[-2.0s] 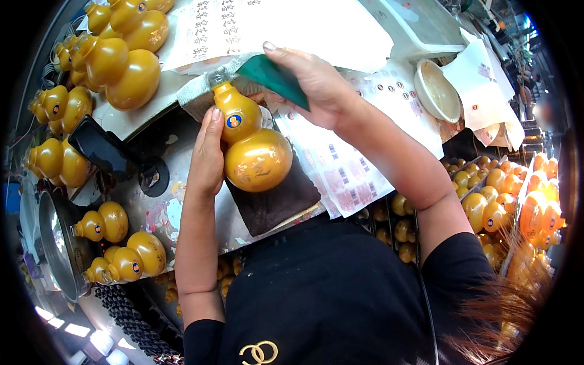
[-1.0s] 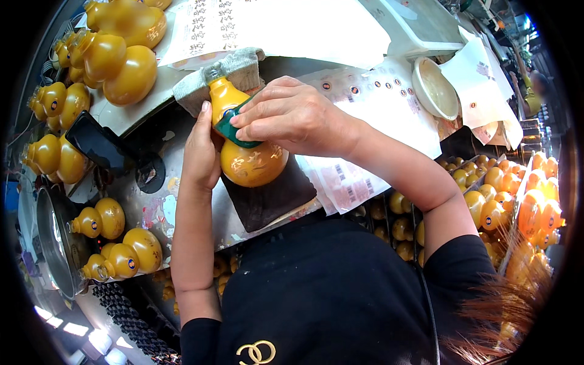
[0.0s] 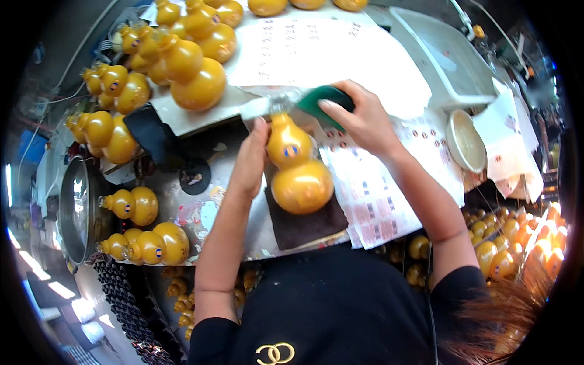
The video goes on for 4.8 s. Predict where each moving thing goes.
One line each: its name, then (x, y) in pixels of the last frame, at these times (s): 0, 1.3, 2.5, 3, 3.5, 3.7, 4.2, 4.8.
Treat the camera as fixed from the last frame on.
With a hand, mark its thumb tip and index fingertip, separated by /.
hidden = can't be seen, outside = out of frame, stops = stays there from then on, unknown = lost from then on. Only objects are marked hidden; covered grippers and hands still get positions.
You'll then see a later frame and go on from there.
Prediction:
yellow gourd-shaped bottle: (296, 167) (256, 338) (254, 328) (254, 328) (254, 328) (254, 328) (254, 328) hidden
green rubber squeegee: (323, 103) (233, 227) (239, 245) (293, 232) (341, 201) (340, 197) (338, 195) (346, 219)
yellow gourd-shaped bottle: hidden (234, 330) (208, 338) (58, 275) (74, 203) (75, 202) (74, 209) (55, 227)
left hand: (259, 119)/(285, 121) (252, 339)/(250, 342) (205, 353)/(205, 351) (62, 307)/(56, 301) (72, 209)/(70, 206) (78, 211)/(78, 205) (72, 208)/(68, 203) (31, 234)/(32, 230)
right hand: (326, 105)/(327, 94) (234, 230)/(222, 211) (238, 245)/(228, 232) (293, 230)/(290, 215) (344, 197)/(343, 183) (343, 193)/(342, 181) (340, 192)/(340, 180) (337, 185)/(333, 201)

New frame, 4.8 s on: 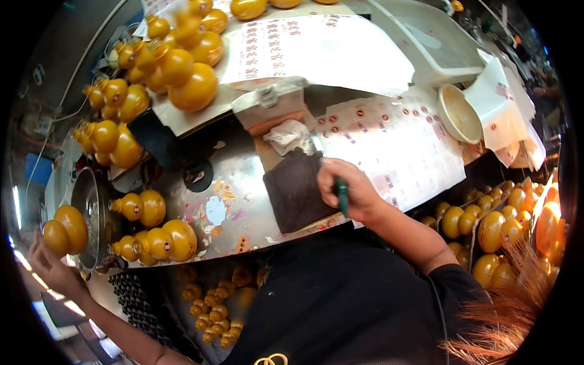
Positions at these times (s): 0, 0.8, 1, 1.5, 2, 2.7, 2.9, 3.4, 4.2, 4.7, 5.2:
green rubber squeegee: (341, 195) (338, 184) (337, 188) (403, 197) (414, 197) (426, 226) (429, 226) (346, 159) (325, 157) stops
yellow gourd-shaped bottle: (66, 232) (281, 148) (286, 145) (270, 144) (269, 146) (275, 145) (277, 146) (284, 148) stops
small round blue decal: hidden hidden hidden hidden hidden (413, 203) (411, 196) (301, 122) (275, 127) stops
left hand: (42, 239)/(43, 237) (291, 189)/(265, 140) (290, 183)/(271, 142) (283, 175)/(266, 143) (284, 176)/(263, 142) (279, 179)/(248, 139) (248, 151)/(238, 129) (261, 130)/(264, 121) (271, 129)/(268, 120) stops
right hand: (328, 163)/(328, 180) (296, 169)/(292, 141) (300, 166)/(297, 130) (407, 161)/(407, 148) (418, 167)/(414, 154) (418, 203)/(419, 213) (419, 198)/(416, 202) (311, 121)/(310, 126) (283, 125)/(290, 118) stops

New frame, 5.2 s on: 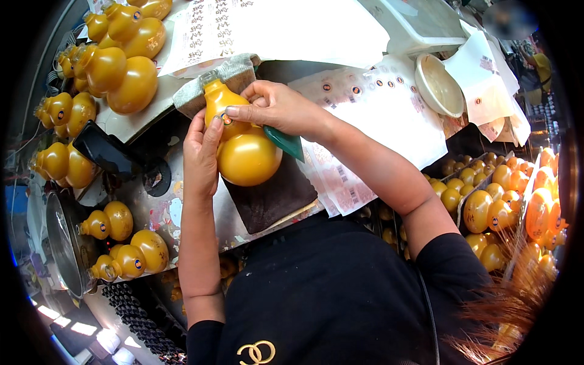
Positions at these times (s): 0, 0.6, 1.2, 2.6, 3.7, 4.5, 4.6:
green rubber squeegee: (286, 142) (286, 145) (285, 148) (227, 84) (241, 87) (236, 136) (237, 137)
left hand: (215, 117)/(220, 105) (221, 119)/(222, 105) (210, 114)/(222, 104) (219, 107)/(226, 104) (212, 105)/(226, 98) (203, 108)/(225, 103) (203, 108)/(225, 103)
right hand: (231, 114)/(241, 106) (233, 120)/(243, 106) (231, 118)/(243, 110) (223, 86)/(223, 69) (237, 89)/(251, 73) (259, 144)/(244, 143) (259, 145)/(244, 144)

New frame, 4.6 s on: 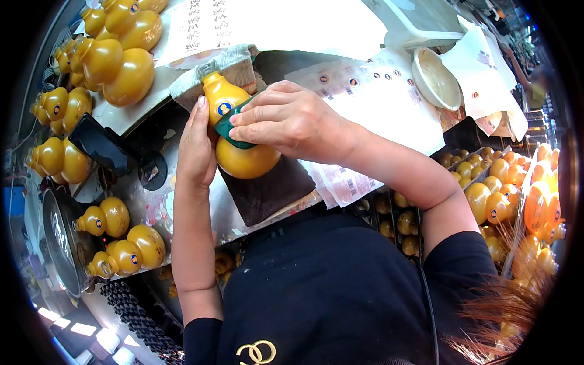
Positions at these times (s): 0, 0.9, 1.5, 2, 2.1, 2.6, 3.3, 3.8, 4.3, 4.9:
green rubber squeegee: (234, 126) (238, 77) (227, 80) (243, 140) (259, 128) (365, 150) (361, 215) (386, 201) (404, 184) (271, 32)
yellow gourd-shaped bottle: (238, 132) (242, 131) (242, 133) (240, 130) (237, 134) (226, 132) (231, 128) (237, 131) (238, 131) (238, 136)
small round blue decal: (224, 109) (227, 107) (226, 108) (227, 107) (225, 109) (215, 109) (210, 103) (218, 107) (221, 110) (223, 118)
left hand: (199, 99)/(221, 94) (215, 95)/(223, 92) (199, 101)/(217, 92) (199, 97)/(219, 90) (204, 99)/(222, 95) (176, 129)/(190, 114) (250, 183)/(200, 141) (258, 167)/(212, 129) (256, 170)/(211, 131) (257, 172)/(212, 138)
right hand: (257, 134)/(241, 133) (235, 78)/(236, 60) (225, 77)/(222, 59) (263, 139)/(243, 135) (264, 137)/(247, 126) (361, 123)/(355, 117) (356, 188)/(349, 187) (387, 171)/(385, 165) (401, 146)/(400, 123) (259, 7)/(243, 2)

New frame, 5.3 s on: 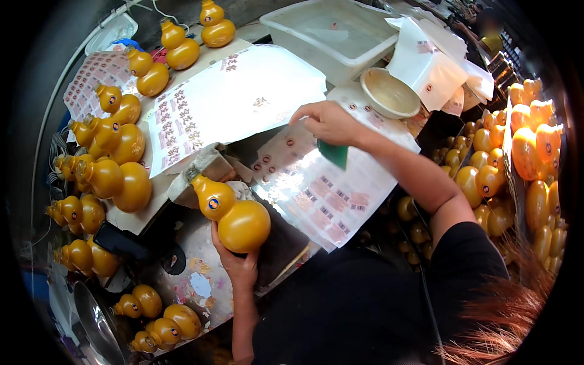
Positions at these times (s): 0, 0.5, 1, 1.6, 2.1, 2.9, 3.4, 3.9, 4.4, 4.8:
green rubber squeegee: (333, 152) (318, 162) (302, 238) (302, 226) (300, 227) (299, 227) (299, 228) (262, 240) (282, 224) (251, 253)
small round blue decal: (214, 203) (213, 196) (212, 197) (209, 196) stops
gold calligraphy decal: (285, 121) (288, 132) (240, 224) (238, 223) stops
left hand: (259, 240)/(214, 221) (256, 241)/(209, 221) (234, 248)/(200, 217) (234, 239)/(214, 213) (235, 239)/(213, 213) (235, 238)/(213, 214) (232, 240)/(214, 215) (236, 240)/(213, 212) (234, 240)/(215, 214) (222, 235)/(218, 212)
right hand: (305, 127)/(292, 124) (299, 138)/(302, 143) (253, 230)/(258, 222) (256, 226)/(249, 192) (253, 223)/(249, 189) (254, 223)/(248, 193) (255, 221)/(250, 196) (268, 244)/(267, 228) (281, 220)/(286, 208) (261, 266)/(259, 269)

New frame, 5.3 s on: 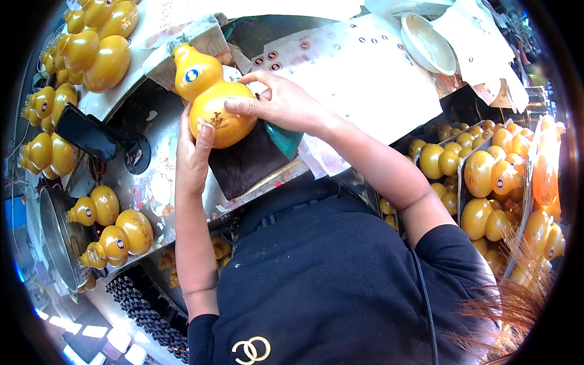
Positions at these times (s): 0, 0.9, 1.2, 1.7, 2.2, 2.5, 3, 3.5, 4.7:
green rubber squeegee: (285, 140) (284, 141) (285, 139) (286, 137) (285, 150) (294, 132) (289, 130) (293, 131) (269, 94)
left hand: (208, 123)/(197, 98) (195, 123)/(199, 103) (199, 115)/(200, 99) (187, 114)/(200, 99) (175, 124)/(193, 102) (176, 119)/(192, 103) (206, 105)/(199, 92) (180, 106)/(190, 93) (185, 119)/(188, 99)
right hand: (232, 104)/(249, 86) (232, 103)/(240, 88) (225, 109)/(238, 97) (233, 95)/(241, 103) (235, 103)/(237, 91) (242, 89)/(240, 94) (224, 96)/(233, 93) (231, 83)/(238, 94) (267, 90)/(278, 74)

